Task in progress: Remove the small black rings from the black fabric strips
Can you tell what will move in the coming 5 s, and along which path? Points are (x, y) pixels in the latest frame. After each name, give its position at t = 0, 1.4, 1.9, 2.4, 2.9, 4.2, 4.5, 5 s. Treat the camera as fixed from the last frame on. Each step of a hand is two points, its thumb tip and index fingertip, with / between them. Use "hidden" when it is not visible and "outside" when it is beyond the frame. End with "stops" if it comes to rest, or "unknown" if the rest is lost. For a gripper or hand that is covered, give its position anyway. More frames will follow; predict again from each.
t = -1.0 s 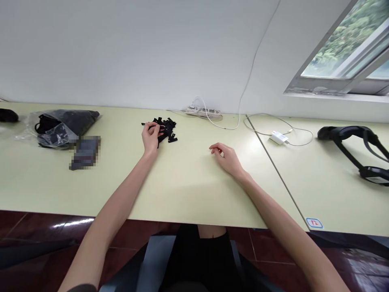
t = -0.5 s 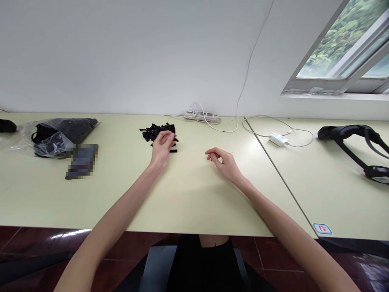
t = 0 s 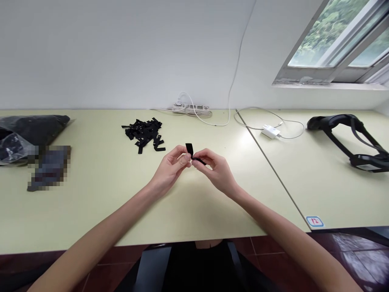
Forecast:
left hand: (193, 153)/(190, 158) (195, 160)/(191, 153) (197, 161)/(197, 155) (196, 160)/(195, 160) (196, 162)/(195, 163) (198, 164)/(194, 163) (197, 161)/(196, 164) (198, 162)/(196, 166)
right hand: (191, 162)/(193, 162) (196, 159)/(196, 161) (194, 159)/(197, 157) (195, 161)/(193, 161) stops

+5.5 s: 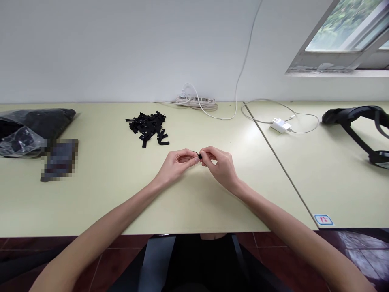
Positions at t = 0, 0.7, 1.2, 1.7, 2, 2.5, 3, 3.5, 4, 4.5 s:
black fabric strip: (198, 155) (197, 148) (199, 156) (197, 158) (201, 160) (215, 144) (203, 154) (201, 156) (232, 141) (233, 141)
small black ring: (201, 157) (198, 167) (199, 171) stops
left hand: (203, 158)/(200, 160) (196, 150)/(195, 154) (197, 153)/(195, 162) (195, 154)/(194, 161) (196, 153)/(196, 158) (202, 170)/(202, 164) (202, 159)/(197, 142) (196, 149)/(194, 154) (179, 144)/(181, 142) (167, 144)/(168, 145)
right hand: (201, 152)/(201, 160) (200, 164)/(196, 165) (199, 156)/(197, 157) (199, 159)/(197, 161) (200, 158)/(198, 159) (215, 139)/(212, 139) (202, 151)/(202, 151) (199, 156)/(197, 153) (233, 138)/(232, 137) (211, 148)/(208, 147)

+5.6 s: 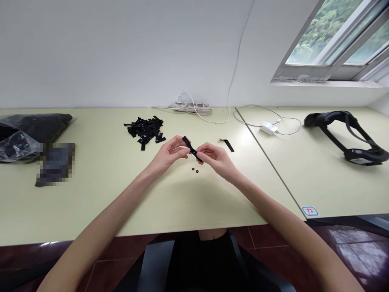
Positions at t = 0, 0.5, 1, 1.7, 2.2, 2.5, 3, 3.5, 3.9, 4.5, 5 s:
small black ring: hidden hidden hidden hidden hidden hidden hidden (200, 156) (196, 168) stops
left hand: (193, 148)/(190, 147) (196, 152)/(194, 153) (197, 154)/(196, 156) (198, 155)/(194, 156) (196, 155)/(194, 157) (196, 156)/(194, 158) (197, 157)/(194, 159) (194, 151)/(191, 151) (194, 150)/(192, 151) (196, 157)/(198, 158) (193, 153)/(195, 155)
right hand: (196, 153)/(196, 156) (197, 153)/(196, 157) (197, 155)/(197, 155) (196, 154)/(198, 157) (196, 156)/(199, 160) (196, 157)/(201, 163) (197, 157)/(201, 165) (202, 157)/(206, 160) (197, 168)/(197, 170) (197, 157)/(201, 157) (201, 158)/(198, 158)

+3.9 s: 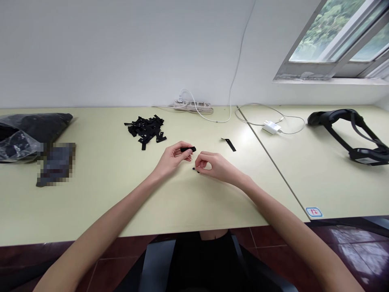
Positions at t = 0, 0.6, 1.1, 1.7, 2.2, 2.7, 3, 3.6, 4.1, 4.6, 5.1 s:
black fabric strip: (188, 149) (198, 156) (196, 155) (201, 158) (206, 153) (207, 159) (198, 165) (209, 155) (211, 154) (212, 152) (215, 149)
small black ring: hidden hidden hidden (190, 173) (190, 173) (170, 182) hidden hidden hidden (193, 169) (185, 171)
left hand: (195, 150)/(193, 150) (197, 157)/(199, 157) (194, 153)/(196, 155) (196, 158)/(196, 158) (185, 150)/(187, 152) (173, 183)/(171, 185) (184, 170)/(182, 174) (193, 163)/(189, 169) (191, 168)/(188, 170) (198, 167)/(194, 171) (199, 168)/(192, 169)
right hand: (198, 168)/(199, 170) (199, 157)/(202, 157) (203, 158)/(199, 158) (200, 160)/(198, 161) (205, 152)/(205, 156) (202, 162)/(206, 161) (196, 168)/(194, 169) (202, 157)/(203, 159) (204, 155)/(206, 158) (206, 154)/(207, 156) (209, 152)/(208, 154)

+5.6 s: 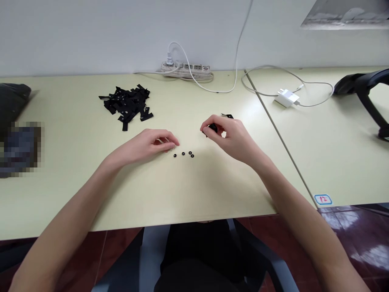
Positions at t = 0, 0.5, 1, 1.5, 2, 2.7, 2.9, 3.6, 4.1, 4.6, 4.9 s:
black fabric strip: (212, 127) (245, 111) (218, 126) (217, 131) (232, 120) (235, 122) stops
black fabric strip: hidden hidden hidden hidden hidden (119, 100) (128, 106) (176, 143) (180, 138) (182, 138) (183, 140)
left hand: (179, 144)/(180, 147) (171, 137)/(174, 141) (130, 110)/(139, 109) (145, 120)/(146, 121) (133, 117)/(139, 118) (125, 102)/(120, 105) (136, 104)/(126, 106) (178, 149)/(178, 151) (178, 137)/(181, 142) (181, 139)/(179, 140) (182, 142)/(183, 141)
right hand: (203, 128)/(204, 134) (238, 110)/(234, 107) (228, 115)/(226, 112) (219, 124)/(217, 120) (233, 117)/(226, 118) (224, 116)/(218, 118) (217, 118)/(211, 121) (186, 144)/(186, 143) (183, 142)/(184, 139) (182, 144)/(182, 138) (186, 144)/(183, 138)

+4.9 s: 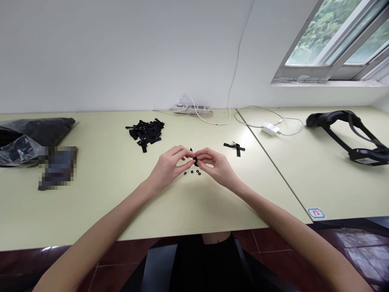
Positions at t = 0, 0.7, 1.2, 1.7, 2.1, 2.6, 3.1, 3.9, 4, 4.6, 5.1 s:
black fabric strip: (195, 159) (198, 164) (194, 165) (192, 167) (194, 170) (196, 169) (194, 169) (195, 159) (195, 158) (194, 160) (193, 163)
left hand: (194, 160)/(195, 160) (194, 162)/(194, 164) (192, 168)/(192, 169) (190, 169)/(189, 169) (191, 171)/(191, 170) (192, 171)/(189, 172) (191, 173)/(188, 170) (191, 167)/(192, 166) (191, 163)/(190, 162) (195, 167)/(193, 158) (198, 167)/(194, 164)
right hand: (197, 162)/(195, 158) (195, 160)/(201, 162) (197, 165)/(196, 170) (198, 167)/(196, 171) (197, 168)/(196, 172) (196, 168)/(195, 173) (197, 170)/(198, 174) (200, 163)/(199, 160) (200, 163)/(200, 161) (198, 164)/(199, 162) (197, 166)/(197, 164)

